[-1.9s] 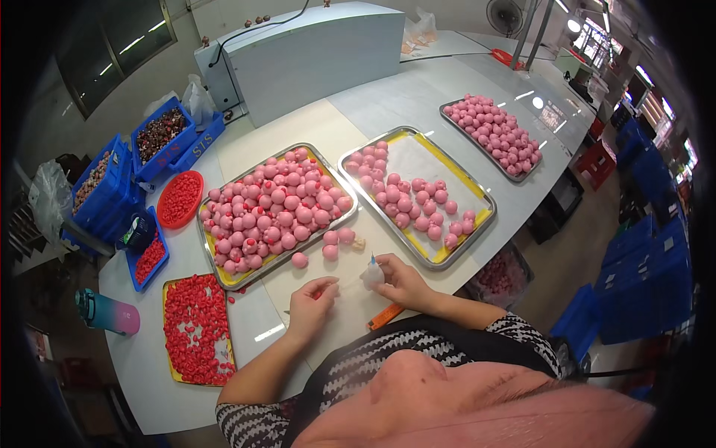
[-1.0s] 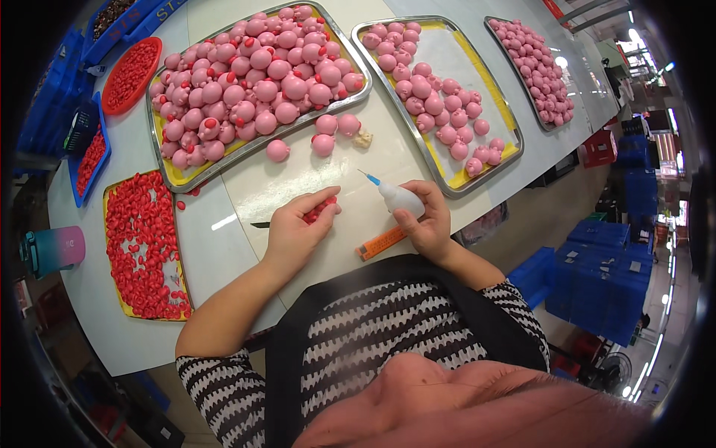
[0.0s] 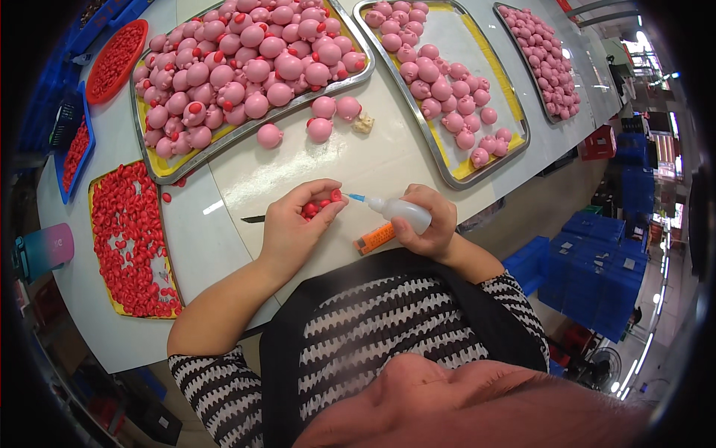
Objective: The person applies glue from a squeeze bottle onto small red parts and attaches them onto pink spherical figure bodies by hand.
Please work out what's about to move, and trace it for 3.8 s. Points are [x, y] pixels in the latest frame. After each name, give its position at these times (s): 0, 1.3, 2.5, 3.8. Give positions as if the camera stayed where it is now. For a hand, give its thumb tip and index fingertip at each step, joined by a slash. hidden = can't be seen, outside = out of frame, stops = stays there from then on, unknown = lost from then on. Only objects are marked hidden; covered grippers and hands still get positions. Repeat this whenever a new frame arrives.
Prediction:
glue squeeze bottle with blue nozzle: [403, 214] [412, 191] [405, 174] [405, 174]
handful of small red parts: [317, 207] [343, 170] [411, 238] [435, 272]
pink spherical figure body: [480, 158] [480, 158] [517, 177] [439, 260]
left hand: [339, 205]/[337, 187] [365, 168]/[360, 152] [435, 243]/[432, 221] [440, 273]/[443, 256]
right hand: [392, 216]/[403, 199] [422, 171]/[430, 155] [526, 191]/[551, 169] [454, 296]/[464, 255]

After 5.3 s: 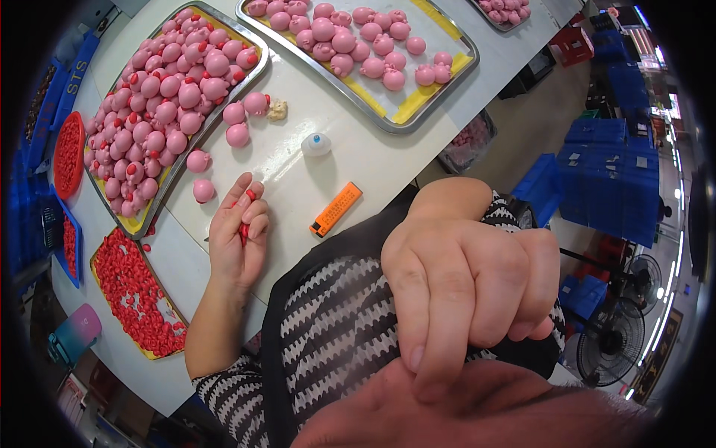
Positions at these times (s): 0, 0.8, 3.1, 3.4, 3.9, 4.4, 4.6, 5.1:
glue squeeze bottle with blue nozzle: [317, 144] [317, 144] [317, 144] [317, 144] [317, 144] [342, 149] [345, 158] [348, 153]
handful of small red parts: [245, 225] [282, 214] [281, 184] [274, 187] [230, 206] [196, 233] [186, 235] [175, 244]
left hand: [240, 196]/[248, 176] [276, 195]/[288, 188] [291, 182]/[295, 173] [287, 186]/[289, 177] [246, 204]/[249, 191] [211, 228]/[209, 213] [196, 230]/[200, 214] [181, 236]/[190, 215]
right hand: [543, 330]/[521, 324] [551, 306]/[532, 300] [511, 217]/[481, 228] [487, 227]/[459, 235] [380, 130]/[352, 129] [243, 182]/[232, 159] [224, 207]/[219, 186] [223, 216]/[224, 188]

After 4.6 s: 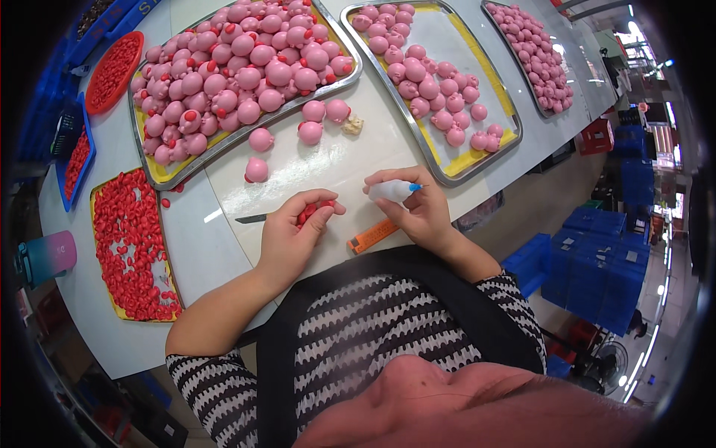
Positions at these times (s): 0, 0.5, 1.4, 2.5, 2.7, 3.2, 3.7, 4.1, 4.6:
glue squeeze bottle with blue nozzle: [390, 192] [392, 190] [400, 205] [398, 211] [400, 211] [408, 180] [413, 168] [422, 157] [399, 157]
handful of small red parts: [309, 212] [288, 216] [304, 203] [323, 202] [328, 201] [327, 206] [347, 212] [347, 218] [348, 220]
left hand: [330, 211]/[333, 197] [309, 211]/[318, 194] [327, 200]/[324, 186] [335, 206]/[331, 192] [337, 206]/[333, 190] [350, 208]/[341, 193] [372, 217]/[365, 202] [373, 222]/[366, 206] [373, 225]/[368, 210]
right hand: [379, 202]/[385, 182] [378, 210]/[384, 185] [385, 202]/[397, 183] [384, 210]/[394, 192] [386, 208]/[397, 191] [406, 184]/[415, 165] [423, 176]/[432, 149] [424, 167]/[433, 136] [480, 146]/[495, 132]

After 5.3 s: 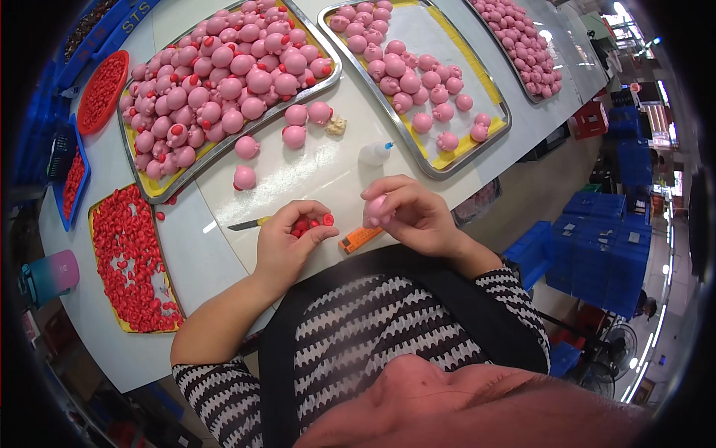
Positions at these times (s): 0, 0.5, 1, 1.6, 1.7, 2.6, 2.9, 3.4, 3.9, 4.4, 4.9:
handful of small red parts: [304, 226] [297, 234] [294, 236] [299, 243] [299, 246] [265, 266] [252, 275] [236, 273] [243, 265] [250, 257] [257, 249]
pink spherical figure body: [378, 208] [364, 219] [345, 228] [343, 245] [341, 246] [305, 221] [305, 242] [301, 249] [287, 241] [294, 227] [306, 215]
small crumpled beige wad: [336, 125] [336, 125] [336, 125] [336, 125] [336, 125] [336, 125] [329, 126] [327, 134] [324, 144] [323, 129] [323, 129]
left hand: [332, 230]/[325, 215] [324, 239]/[317, 223] [318, 241]/[313, 227] [321, 259]/[334, 228] [324, 268]/[338, 235] [265, 262]/[294, 224] [266, 293]/[293, 250] [252, 295]/[276, 256] [235, 286]/[277, 254] [253, 247]/[284, 235] [283, 239]/[275, 219]
right hand: [385, 226]/[385, 199] [352, 245]/[352, 208] [334, 250]/[329, 226] [336, 251]/[325, 241] [337, 255]/[325, 243] [367, 152]/[387, 130] [309, 177]/[291, 148] [281, 183]/[272, 165] [304, 194]/[291, 168] [288, 254]/[271, 222] [300, 231]/[293, 225]

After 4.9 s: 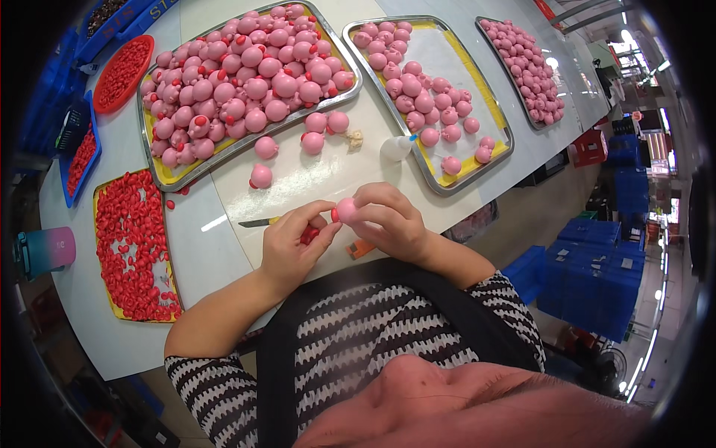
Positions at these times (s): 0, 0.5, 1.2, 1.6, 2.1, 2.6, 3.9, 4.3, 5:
glue squeeze bottle with blue nozzle: [396, 148] [396, 148] [404, 149] [386, 191] [391, 194] [391, 208] [387, 216] [390, 219] [390, 175]
handful of small red parts: [310, 234] [297, 226] [324, 232] [324, 234] [315, 210] [307, 205] [321, 204] [324, 207] [355, 214]
pink spherical figure body: [348, 211] [302, 177] [251, 204] stops
left hand: [336, 227]/[332, 208] [297, 196]/[315, 195] [324, 204]/[340, 206] [334, 200]/[346, 190] [339, 212]/[331, 194] [332, 205]/[322, 188] [333, 208]/[327, 193] [335, 213]/[328, 199] [373, 216]/[367, 201]
right hand: [352, 220]/[356, 212] [368, 216]/[369, 196] [407, 165]/[419, 140] [389, 201]/[386, 174] [388, 208]/[394, 181] [382, 214]/[388, 192] [376, 219]/[382, 200] [380, 221]/[386, 202] [411, 187]/[414, 157]

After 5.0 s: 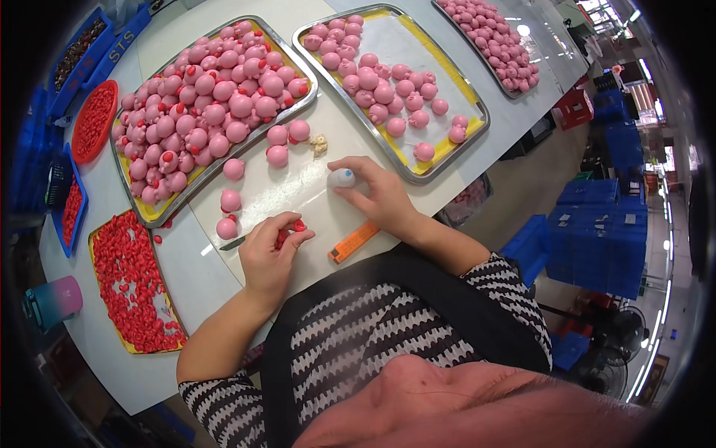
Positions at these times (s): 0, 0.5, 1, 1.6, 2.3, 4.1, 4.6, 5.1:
glue squeeze bottle with blue nozzle: [342, 178] [329, 182] [329, 182] [329, 182] [329, 182] [332, 184] [337, 203] [353, 217]
handful of small red parts: [286, 234] [273, 242] [279, 239] [275, 243] [271, 246] [251, 248] [258, 232] [251, 236]
pink spherical figure body: [424, 151] [420, 156] [328, 228] [319, 241] [322, 230] [225, 203] stops
left hand: [307, 232]/[295, 218] [294, 240]/[283, 225] [291, 246]/[281, 230] [281, 255]/[281, 228] [293, 245]/[292, 232] [247, 215]/[257, 209] [266, 222]/[278, 211] [271, 234]/[262, 219]
right hand: [345, 193]/[342, 160] [410, 171]/[403, 151] [311, 246]/[302, 220] [301, 244]/[291, 233] [311, 221]/[303, 218] [317, 205]/[316, 175] [318, 221]/[318, 196] [318, 232]/[320, 211]

